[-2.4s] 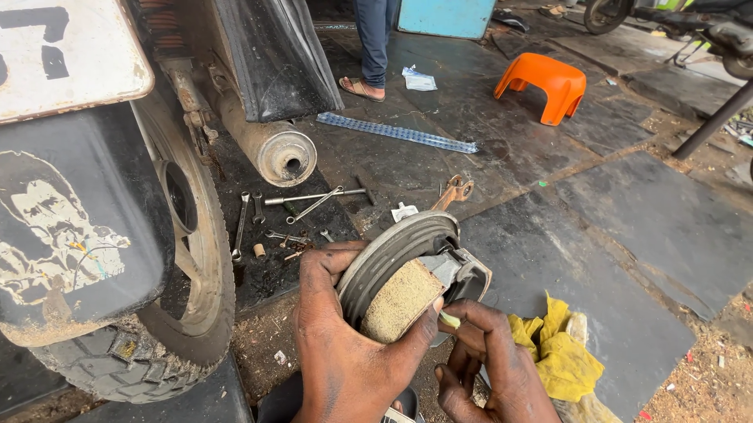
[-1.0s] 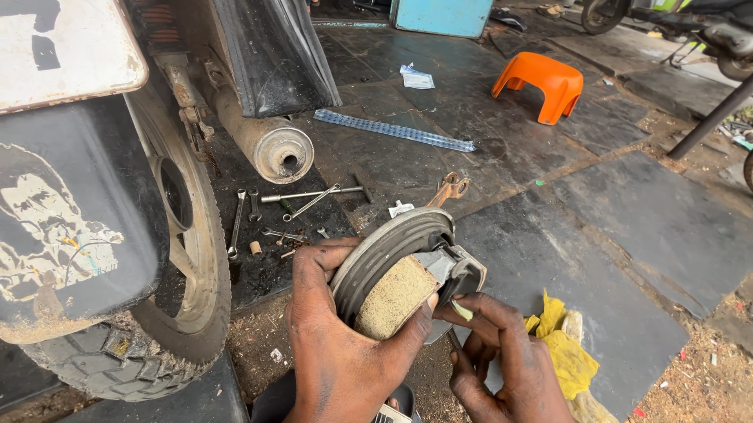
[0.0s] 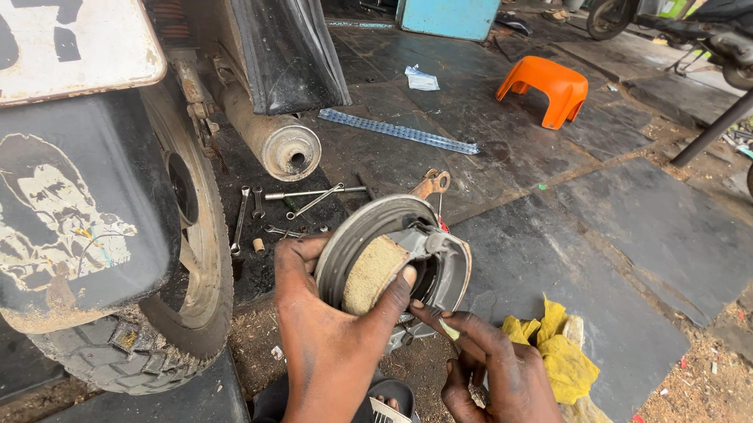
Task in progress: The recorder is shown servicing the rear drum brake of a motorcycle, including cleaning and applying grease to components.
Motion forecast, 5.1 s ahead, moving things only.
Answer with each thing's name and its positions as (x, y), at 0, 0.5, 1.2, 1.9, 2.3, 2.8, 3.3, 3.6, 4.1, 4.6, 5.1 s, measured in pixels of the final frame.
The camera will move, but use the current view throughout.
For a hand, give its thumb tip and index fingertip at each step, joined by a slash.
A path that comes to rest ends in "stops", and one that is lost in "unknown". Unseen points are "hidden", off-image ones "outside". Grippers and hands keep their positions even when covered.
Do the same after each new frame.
drum brake plate with brake shoes: (393, 268) (390, 270) (394, 273) (389, 271) (388, 270) (388, 276) (381, 279) (378, 277) (384, 276) (400, 275) (412, 277)
left hand: (407, 272)/(343, 243) (397, 265)/(340, 242) (403, 268)/(346, 242) (402, 266)/(340, 240) (405, 267)/(342, 240) (394, 261)/(335, 246) (392, 266)/(333, 248) (390, 265)/(330, 249) (409, 276)/(345, 253) (427, 296)/(355, 251) (436, 303)/(365, 255)
right hand: (453, 369)/(458, 313) (458, 368)/(466, 287) (452, 364)/(449, 307) (467, 363)/(479, 284) (449, 375)/(448, 305) (458, 362)/(452, 313) (447, 347)/(400, 303) (479, 326)/(420, 296) (484, 325)/(433, 304) (456, 374)/(455, 309) (456, 381)/(457, 311)

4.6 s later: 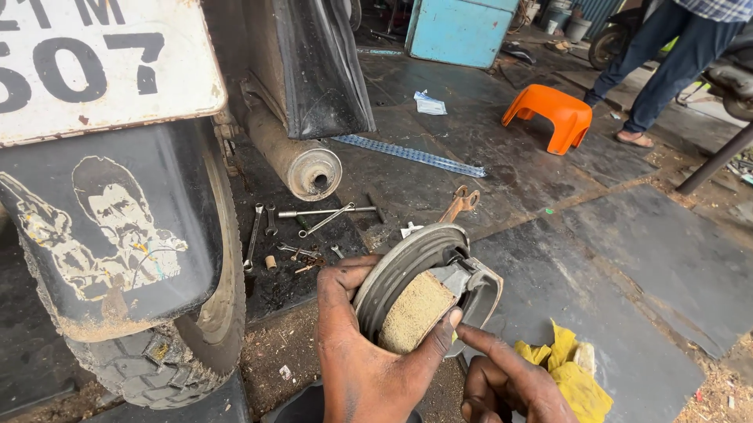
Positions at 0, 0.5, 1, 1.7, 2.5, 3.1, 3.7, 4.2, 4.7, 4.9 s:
drum brake plate with brake shoes: (426, 293) (437, 294) (436, 293) (438, 298) (423, 292) (417, 292) (428, 298) (437, 300) (440, 309) (446, 332)
left hand: (452, 313)/(382, 269) (461, 320)/(391, 272) (460, 319)/(390, 272) (462, 320)/(392, 276) (426, 284)/(369, 262) (415, 279)/(366, 262) (436, 291)/(380, 262) (446, 295)/(389, 259) (429, 283)/(392, 267) (427, 277)/(399, 287)
right hand: (471, 394)/(468, 329) (470, 402)/(469, 331) (500, 391)/(494, 337) (491, 394)/(498, 322) (480, 383)/(472, 352) (487, 387)/(479, 336) (490, 385)/(501, 295) (482, 384)/(491, 309) (510, 365)/(485, 320) (541, 341)/(482, 307)

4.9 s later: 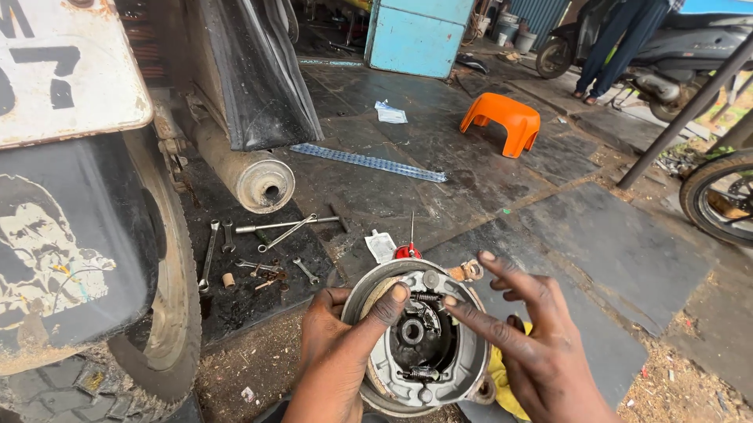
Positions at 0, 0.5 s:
drum brake plate with brake shoes: (416, 336) (477, 409)
left hand: (394, 283)/(370, 295) (466, 344)/(441, 353)
right hand: (508, 339)/(450, 309) (550, 351)/(571, 266)

